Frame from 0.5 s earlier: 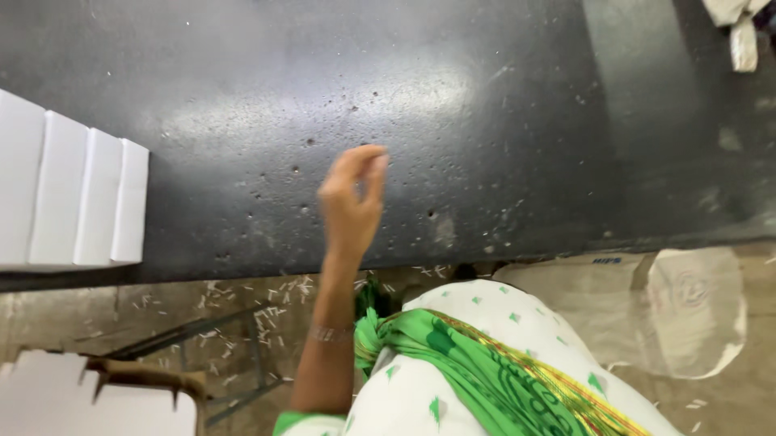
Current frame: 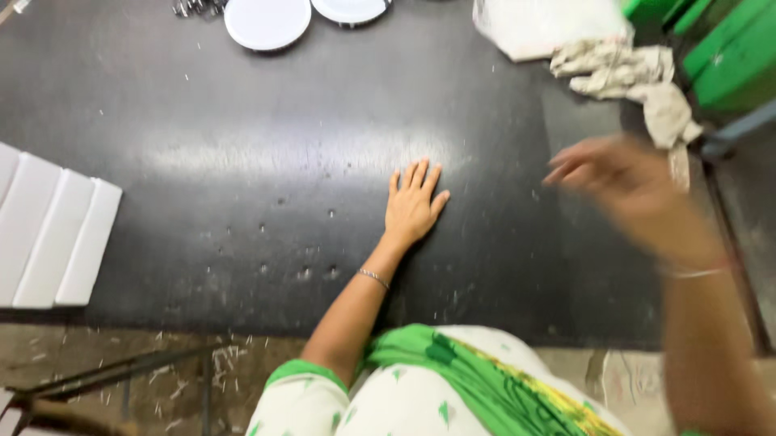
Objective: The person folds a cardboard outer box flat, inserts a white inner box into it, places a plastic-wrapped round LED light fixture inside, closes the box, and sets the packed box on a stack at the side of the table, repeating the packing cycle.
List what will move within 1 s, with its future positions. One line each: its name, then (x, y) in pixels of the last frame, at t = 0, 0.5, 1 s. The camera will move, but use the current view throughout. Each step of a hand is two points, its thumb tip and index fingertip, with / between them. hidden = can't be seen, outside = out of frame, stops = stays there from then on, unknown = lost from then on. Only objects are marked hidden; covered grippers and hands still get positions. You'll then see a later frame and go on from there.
right hand: (575, 173)/(564, 163) (458, 228)/(455, 223) (460, 226)/(457, 221)

